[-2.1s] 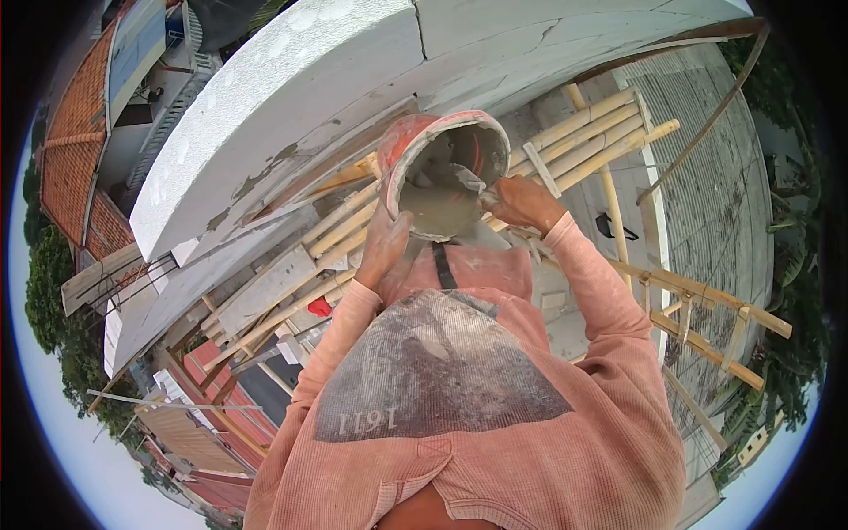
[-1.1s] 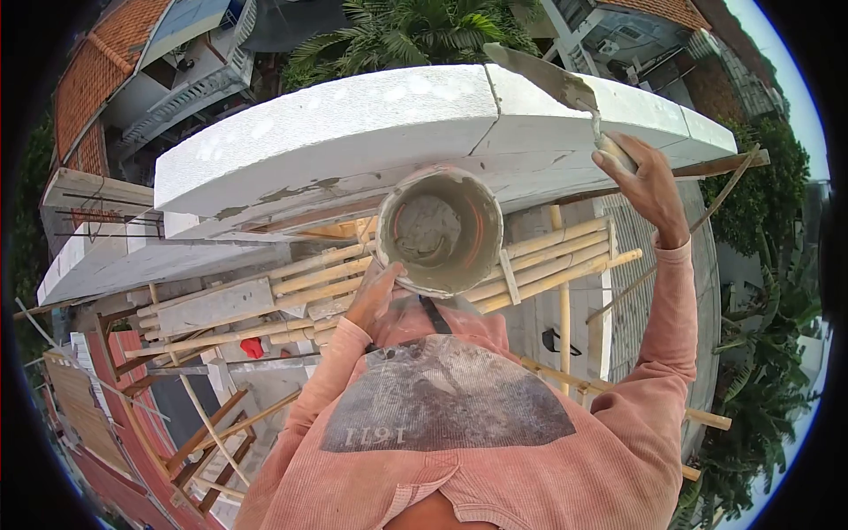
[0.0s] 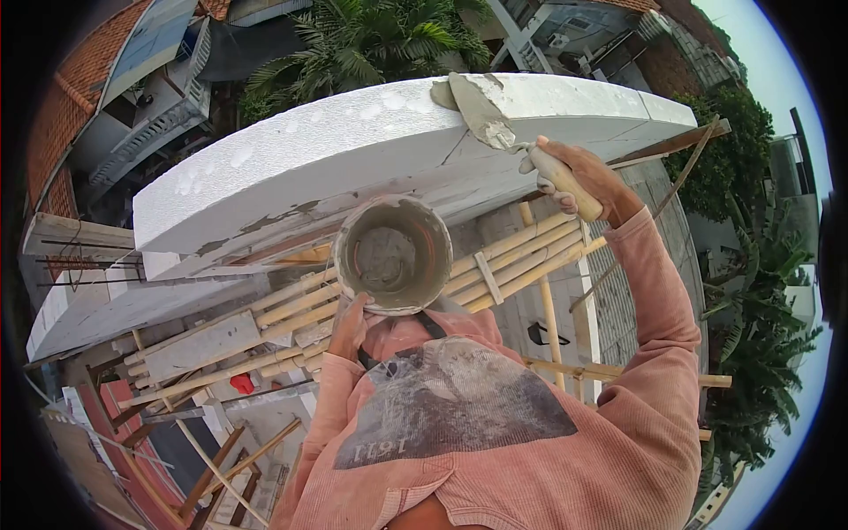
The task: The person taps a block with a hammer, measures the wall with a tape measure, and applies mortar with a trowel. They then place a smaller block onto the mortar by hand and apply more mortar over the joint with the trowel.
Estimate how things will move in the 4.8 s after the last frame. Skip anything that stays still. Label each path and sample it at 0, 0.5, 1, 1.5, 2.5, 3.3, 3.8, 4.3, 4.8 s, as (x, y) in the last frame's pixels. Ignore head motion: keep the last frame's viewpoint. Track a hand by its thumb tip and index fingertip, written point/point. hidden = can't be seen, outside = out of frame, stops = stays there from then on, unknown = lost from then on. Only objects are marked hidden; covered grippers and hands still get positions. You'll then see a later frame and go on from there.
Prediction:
orange mortar bucket: (392, 254) (391, 255) (444, 251) (540, 235) (565, 205) (551, 204) (543, 205) (509, 214) (434, 248)
wooden-handled trowel: (506, 138) (535, 127) (584, 249) (540, 267) (680, 140) (663, 137) (660, 134) (669, 132) (614, 172)
left hand: (368, 295)/(368, 280) (362, 291)/(366, 281) (410, 274)/(412, 264) (505, 250)/(502, 238) (538, 220)/(534, 218) (527, 221)/(521, 217) (517, 223)/(516, 227) (487, 243)/(486, 240) (418, 288)/(419, 284)
right hand: (542, 133)/(529, 172) (555, 124)/(553, 155) (611, 272)/(598, 281) (544, 277)/(550, 282) (680, 161)/(680, 163) (677, 139)/(672, 153) (674, 136)/(666, 152) (678, 131)/(672, 143) (646, 195)/(620, 201)

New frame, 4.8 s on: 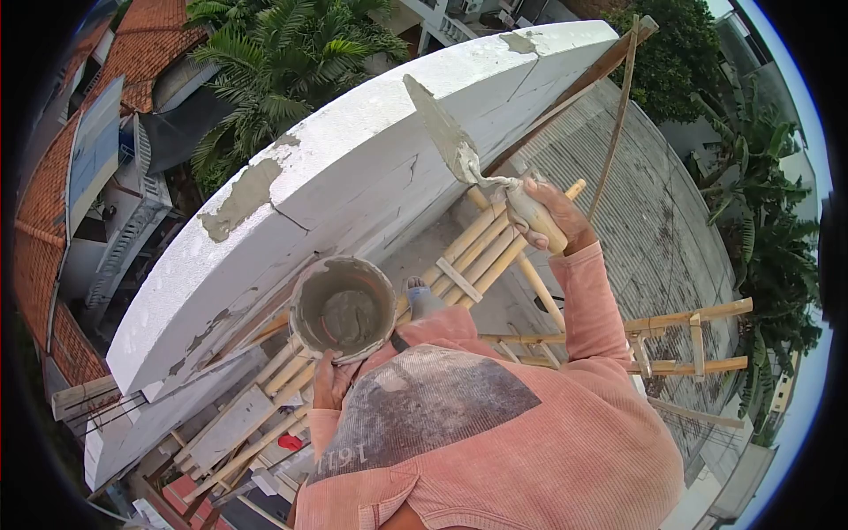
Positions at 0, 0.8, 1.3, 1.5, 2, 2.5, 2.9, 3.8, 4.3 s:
orange mortar bucket: (343, 307) (271, 420) (329, 445) (365, 450) (415, 464) (391, 491) (400, 484) (208, 480) (186, 430)
wooden-handled trowel: (472, 167) (303, 358) (291, 363) (282, 368) (227, 388) (220, 412) (218, 431) (193, 459) (187, 418)
left hand: (337, 353)/(344, 344) (292, 439)/(294, 434) (355, 454)/(353, 446) (391, 451)/(385, 444) (436, 458)/(435, 452) (415, 484)/(413, 478) (420, 477)/(415, 471) (226, 503)/(222, 500) (189, 452)/(192, 445)
right hand: (530, 177)/(498, 199) (333, 380)/(341, 364) (318, 368)/(324, 352) (307, 368)/(313, 351) (245, 389)/(247, 369) (238, 409)/(238, 395) (234, 428)/(234, 416) (196, 458)/(197, 445) (195, 427)/(195, 410)

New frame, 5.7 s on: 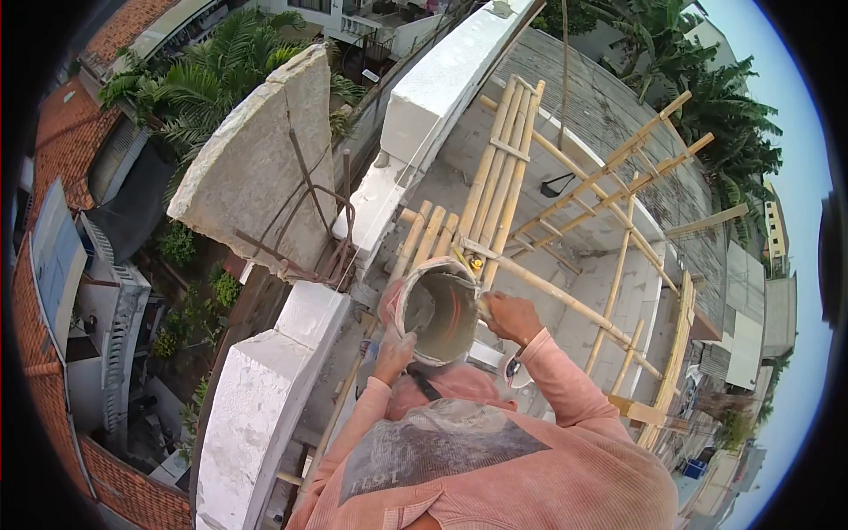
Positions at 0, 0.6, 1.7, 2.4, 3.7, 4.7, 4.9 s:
orange mortar bucket: (435, 309) (433, 291) (390, 344) (382, 355) (405, 352) (383, 359) (382, 355)
wooden-handled trowel: (473, 294) (451, 311) (387, 368) (332, 386) (441, 348) (345, 363) (334, 368)
left hand: (411, 337)/(397, 311) (410, 323)/(389, 285) (364, 376)/(367, 369) (364, 392)/(366, 384) (374, 390)/(363, 352) (356, 392)/(355, 382) (356, 395)/(360, 383)
right hand: (482, 316)/(489, 302) (462, 325)/(472, 319) (407, 402)/(401, 387) (362, 430)/(356, 401) (449, 376)/(453, 370) (367, 398)/(365, 373) (364, 407)/(358, 380)

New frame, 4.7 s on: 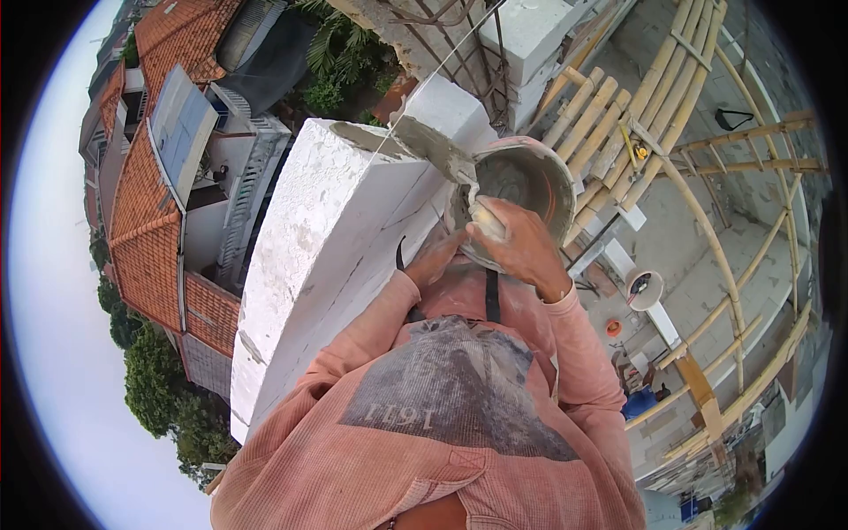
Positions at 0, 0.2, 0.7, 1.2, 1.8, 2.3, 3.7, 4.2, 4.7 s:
orange mortar bucket: (514, 199) (514, 193) (521, 209) (536, 215) (553, 210) (554, 213) (490, 242) (492, 243) (531, 225)
wooden-handled trowel: (461, 176) (441, 171) (457, 238) (561, 211) (595, 212) (538, 245) (512, 181) (545, 229) (544, 261)
left hand: (469, 227)/(473, 218) (468, 231)/(478, 221) (479, 239)/(485, 233) (483, 233)/(487, 211) (501, 230)/(507, 182) (493, 236)/(497, 214) (457, 265)/(462, 261) (457, 259)/(462, 256) (490, 247)/(492, 245)
right hand: (476, 229)/(484, 197) (465, 234)/(470, 197) (475, 307)/(487, 267) (547, 256)/(560, 238) (587, 251)/(593, 245) (540, 269)/(539, 271) (521, 225)/(518, 211) (564, 234)/(565, 252) (556, 275)/(541, 294)

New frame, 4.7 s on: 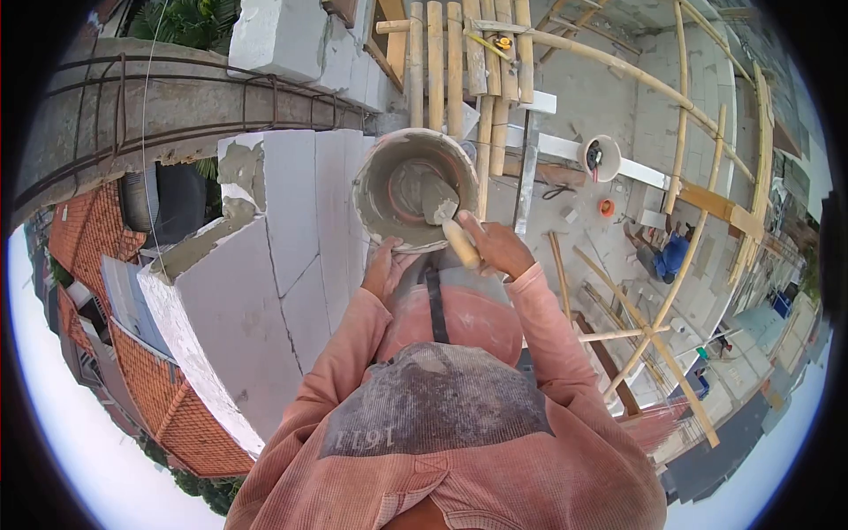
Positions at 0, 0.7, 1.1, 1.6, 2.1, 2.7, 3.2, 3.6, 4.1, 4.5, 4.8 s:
orange mortar bucket: (416, 189) (421, 113) (440, 103) (446, 89) (447, 98) (447, 89) stops
wooden-handled trowel: (445, 215) (439, 125) (454, 113) (452, 91) (455, 99) stops
small white block: hidden (519, 274) (519, 274) (519, 274) (518, 274) (523, 251) (492, 230) (509, 225) (158, 355) (64, 410) (60, 385)
left hand: (398, 237)/(402, 232) (405, 153)/(406, 151) (425, 126)/(426, 127) (443, 99)/(445, 99) (432, 108)/(433, 110) (459, 178)/(456, 181) (509, 254)/(527, 235) (526, 242)/(543, 210) unknown
right hand: (467, 219)/(474, 245) (490, 345)/(487, 346) (474, 358)/(470, 360) (493, 307)/(486, 314) (518, 266)/(523, 291) (538, 262)/(524, 262) (523, 224)/(500, 230) (557, 211)/(518, 229) (499, 164)/(460, 156) (337, 249)/(333, 233) (333, 242)/(333, 235)

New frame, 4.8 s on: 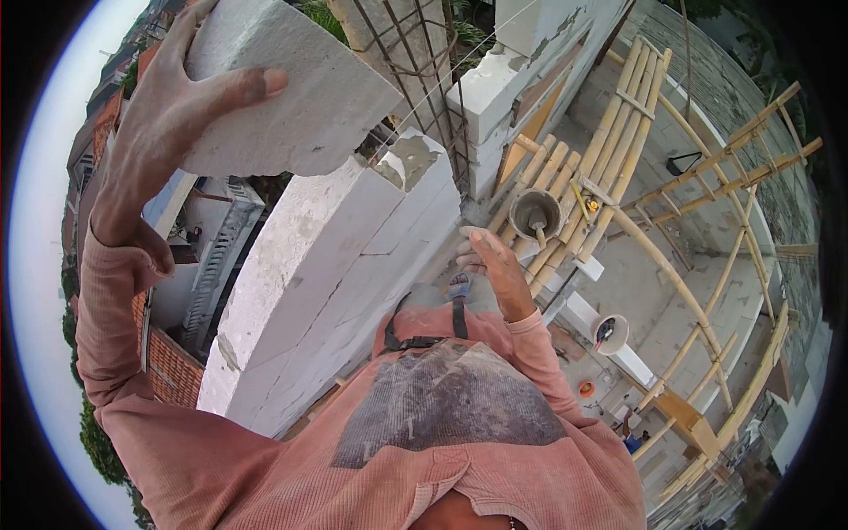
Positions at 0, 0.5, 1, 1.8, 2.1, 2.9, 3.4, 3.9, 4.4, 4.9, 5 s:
small white block: (292, 93) (325, 67) (338, 75) (344, 75) (344, 73) (381, 104) (402, 121) (405, 127) (386, 133) stops
left hand: (267, 79)/(222, 9) (327, 69)/(267, 3) (329, 53)/(271, 23) (343, 58)/(279, 23) (341, 47)/(280, 20) (394, 98)/(334, 50) (416, 127)/(364, 75) (421, 140)/(369, 81) (354, 121)/(355, 124) stops
right hand: (477, 233)/(462, 234) (442, 157)/(428, 165) (447, 132)/(423, 134) (443, 104)/(405, 116) (449, 104)/(403, 115) (476, 124)/(429, 139) (467, 138)/(441, 155) (442, 151)/(449, 147) (411, 166)/(440, 129) stops

